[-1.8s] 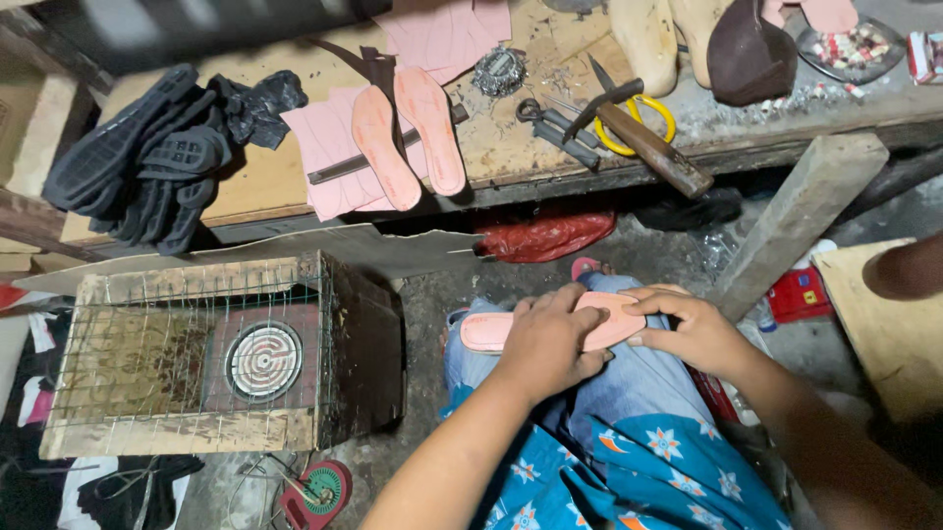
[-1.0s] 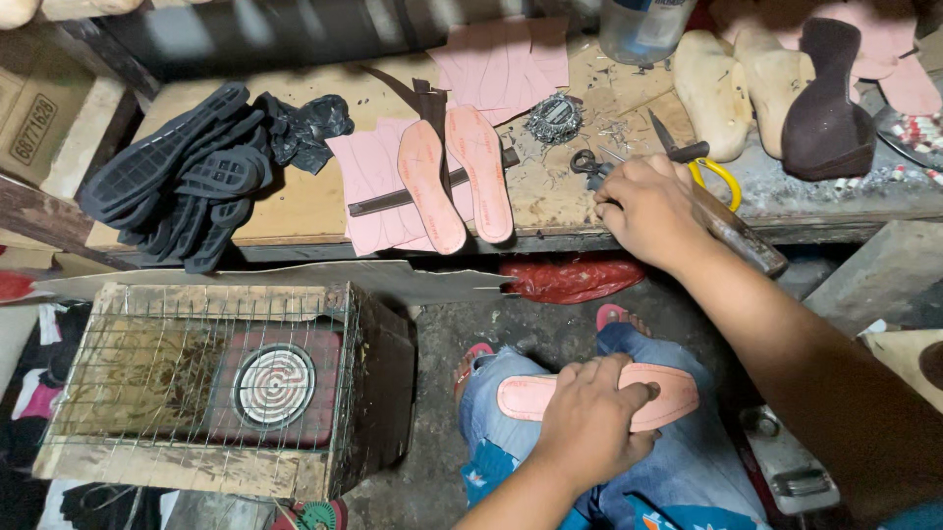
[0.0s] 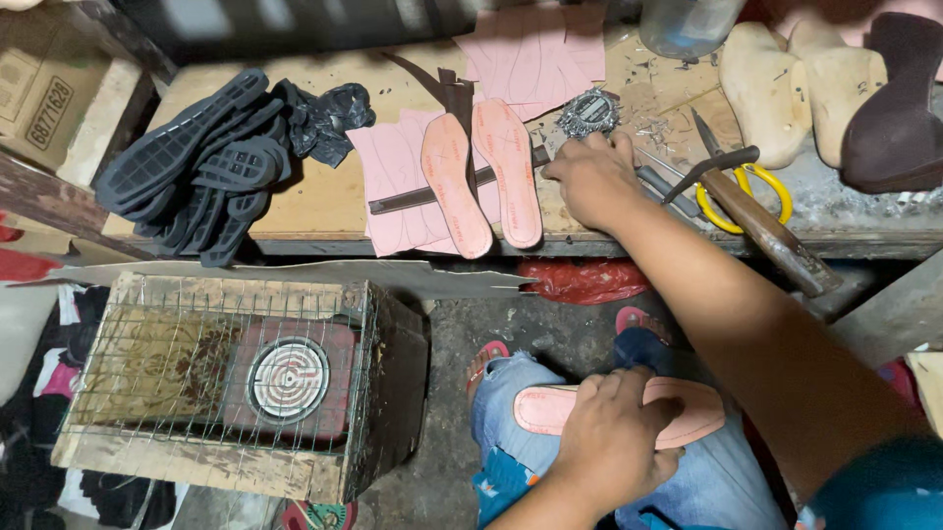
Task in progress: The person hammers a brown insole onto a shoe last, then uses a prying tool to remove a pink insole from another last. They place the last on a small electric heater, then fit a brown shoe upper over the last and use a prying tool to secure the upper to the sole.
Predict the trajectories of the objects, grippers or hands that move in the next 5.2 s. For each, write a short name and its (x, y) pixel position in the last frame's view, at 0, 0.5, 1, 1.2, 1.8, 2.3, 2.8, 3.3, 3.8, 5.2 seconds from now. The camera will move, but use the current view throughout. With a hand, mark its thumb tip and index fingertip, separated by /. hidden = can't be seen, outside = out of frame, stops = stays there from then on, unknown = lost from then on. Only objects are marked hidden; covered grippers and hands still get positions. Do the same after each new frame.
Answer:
wooden-handled hammer: (754, 218) (754, 218) (754, 218) (754, 218) (754, 218) (754, 218) (754, 218) (754, 218) (754, 218) (784, 323)
left hand: (665, 453)/(676, 410) (666, 451)/(677, 409) (668, 450)/(678, 407) (668, 453)/(679, 408) (667, 454)/(679, 408) (673, 462)/(671, 407) (678, 433)/(676, 407) (672, 430)/(672, 406) (674, 432)/(672, 403) (691, 416)/(684, 412)
right hand: (562, 178)/(544, 177) (595, 160)/(583, 160) (590, 156)/(574, 146) (584, 161)/(569, 155) (559, 167)/(571, 159) (681, 298)/(679, 283) (716, 389)/(717, 376) (701, 399)/(705, 385) (694, 400)/(699, 387) (770, 375)/(777, 343)

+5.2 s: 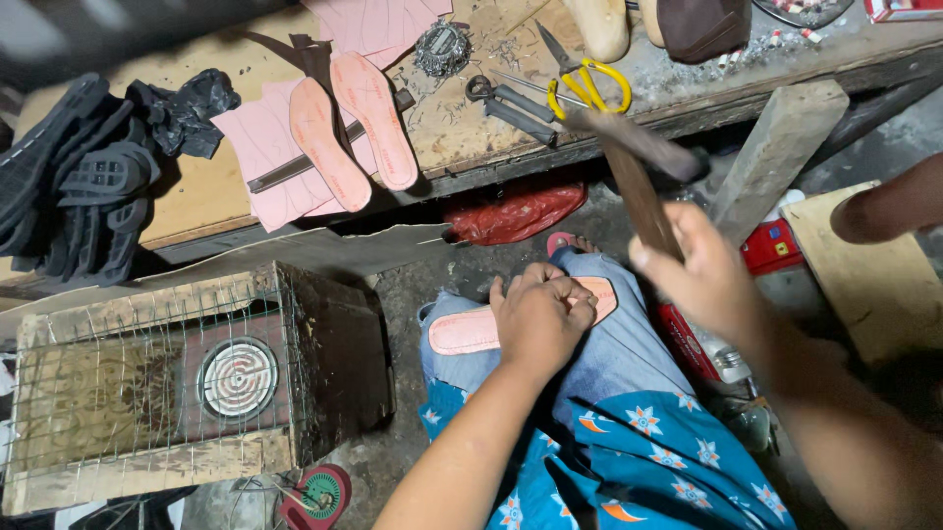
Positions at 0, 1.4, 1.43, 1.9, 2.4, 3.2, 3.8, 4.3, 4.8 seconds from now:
wooden shoe last with pink insole: (523, 318) (524, 319) (523, 318) (524, 317) (524, 315) (527, 314) (518, 290) (486, 388) (495, 381)
wooden-handled hammer: (639, 199) (671, 327) (671, 328) (690, 328) (654, 329) (633, 130) (597, 108) (593, 118) (593, 118)
left hand: (590, 304)/(585, 304) (598, 342)/(584, 299) (597, 341)/(582, 297) (593, 338)/(576, 278) (593, 335)/(577, 278) (598, 337)/(576, 282) (539, 326)/(523, 250) (431, 357)/(488, 302) (460, 355)/(487, 292)
right hand: (638, 248)/(642, 219) (673, 366)/(691, 342) (677, 367)/(691, 341) (689, 378)/(694, 337) (663, 377)/(671, 350) (640, 166)/(630, 144) (597, 105)/(620, 72) (518, 334)/(497, 303) (524, 325)/(508, 294)

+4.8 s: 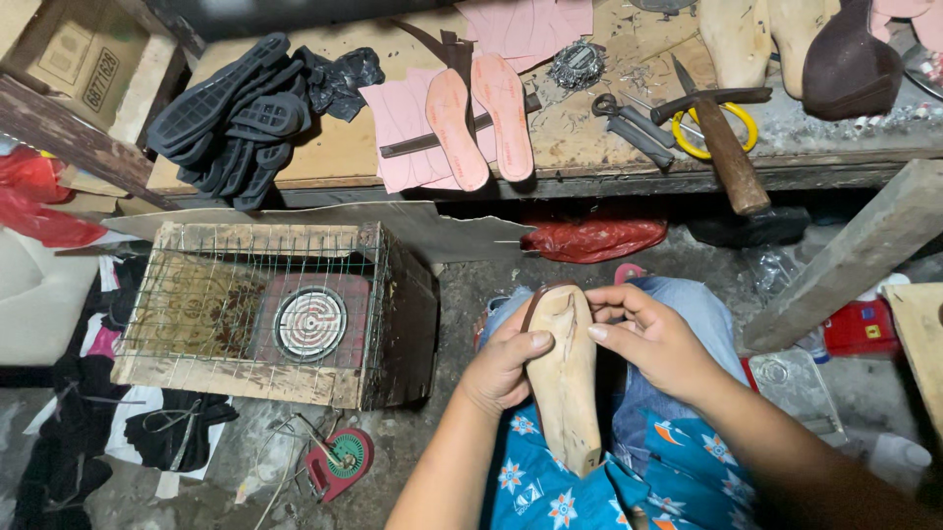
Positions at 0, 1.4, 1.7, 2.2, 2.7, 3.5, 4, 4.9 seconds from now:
wooden shoe last with pink insole: (563, 375) (244, 375) (263, 447) (314, 350) (316, 349) (307, 335) (314, 345) (431, 335)
left hand: (546, 336)/(576, 290) (304, 419)/(304, 407) (286, 463)/(299, 452) (328, 387)/(340, 382) (329, 393)/(342, 389) (319, 364)/(328, 356) (325, 382)/(338, 380) (409, 432)/(407, 383)
right hand: (598, 333)/(587, 300) (506, 388)/(495, 357) (502, 390)/(490, 362) (499, 391)/(491, 364) (499, 392)/(489, 365) (496, 392)/(486, 365) (497, 391)/(489, 366) (547, 305)/(539, 266)

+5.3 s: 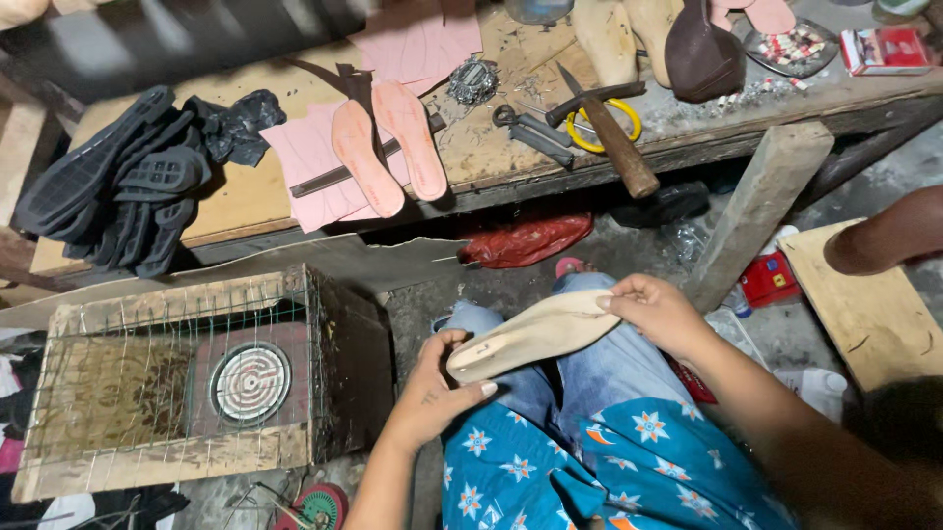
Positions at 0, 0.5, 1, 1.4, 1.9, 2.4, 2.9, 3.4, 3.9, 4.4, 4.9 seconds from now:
brown shoe upper: (703, 52) (703, 59) (718, 32) (621, 124) (616, 133) (630, 146) (735, 256) (652, 226) (507, 257) (499, 271) (495, 251)
left hand: (487, 383)/(468, 335) (485, 367)/(470, 338) (484, 366)/(464, 334) (484, 367)/(465, 335) (484, 367)/(464, 335) (484, 367)/(465, 336) (487, 373)/(469, 343) (532, 366)/(515, 305) (460, 320)/(417, 261) (447, 332)/(400, 273) (416, 297)/(424, 278)
right hand: (605, 304)/(604, 302) (689, 103)/(713, 82) (733, 40)/(744, 40) (713, 187)/(710, 180) (742, 181)/(719, 198) (786, 168)/(753, 182) (728, 334)/(712, 330) (614, 374)/(582, 338) (604, 244)/(596, 229) (606, 259)/(603, 247) (614, 234)/(577, 215)

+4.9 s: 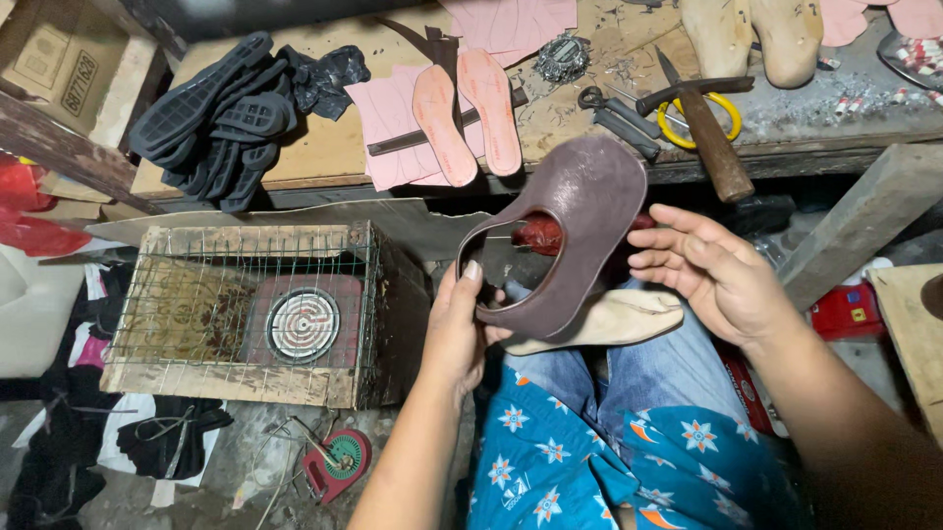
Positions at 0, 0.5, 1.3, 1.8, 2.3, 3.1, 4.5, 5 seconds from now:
wooden shoe last with pink insole: (604, 319) (604, 319) (604, 319) (577, 325) (571, 329) (574, 327) stops
brown shoe upper: (563, 236) (568, 255) (557, 248) (304, 270) (200, 441) (307, 338) stops
left hand: (475, 269)/(484, 252) (457, 256)/(486, 268) (433, 249)/(443, 224) (275, 344)/(258, 329) (225, 489)/(240, 487) (290, 382)/(296, 379) (293, 372)/(297, 367) (284, 376)/(299, 374)
right hand: (692, 236)/(653, 211) (649, 235)/(642, 231) (644, 248)/(640, 244) (606, 283)/(600, 269) (613, 285)/(603, 275) stops

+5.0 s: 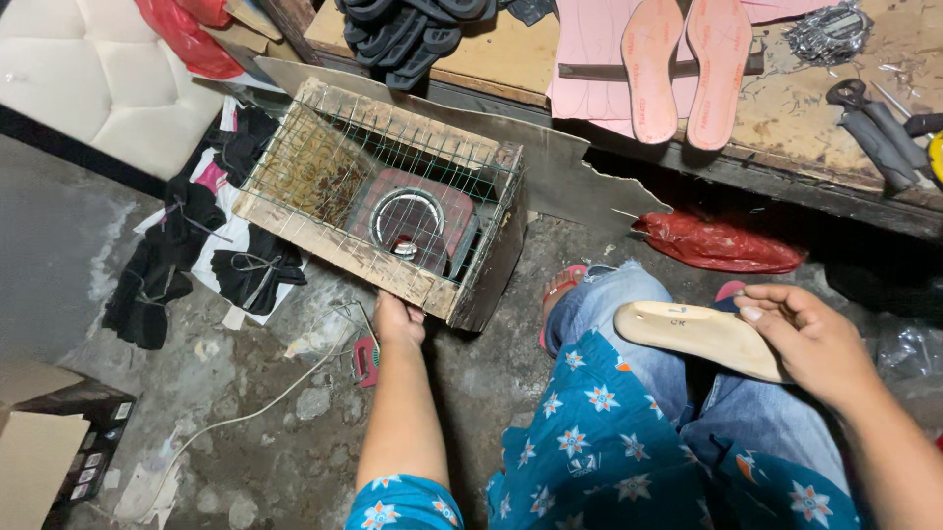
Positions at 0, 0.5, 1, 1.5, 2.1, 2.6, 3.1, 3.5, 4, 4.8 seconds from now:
wooden shoe last with pink insole: (704, 337) (701, 337) (711, 338) (698, 331) (688, 328) (695, 334) (725, 326) (720, 326) (718, 326) (726, 411)
brown shoe upper: (408, 233) (369, 307) (468, 214) (716, 316) (719, 337) (722, 343) (742, 338) (741, 340) (740, 341) (742, 369)
left hand: (379, 265)/(392, 268) (342, 324)/(353, 326) (404, 272)/(407, 245) (622, 276)/(625, 246) (615, 297)/(593, 276) (619, 305)/(592, 281) (631, 278)/(630, 276) (643, 285)/(629, 278) (634, 290)/(626, 283) (668, 386)/(683, 359)
right hand: (754, 313)/(745, 297) (746, 313)/(740, 294) (770, 289)/(754, 270) (819, 333)/(805, 318) (836, 343)/(823, 342) (829, 357)/(825, 358) (850, 357)/(846, 353) (852, 359)/(847, 356) (853, 358)/(847, 356) (841, 294)/(837, 291)

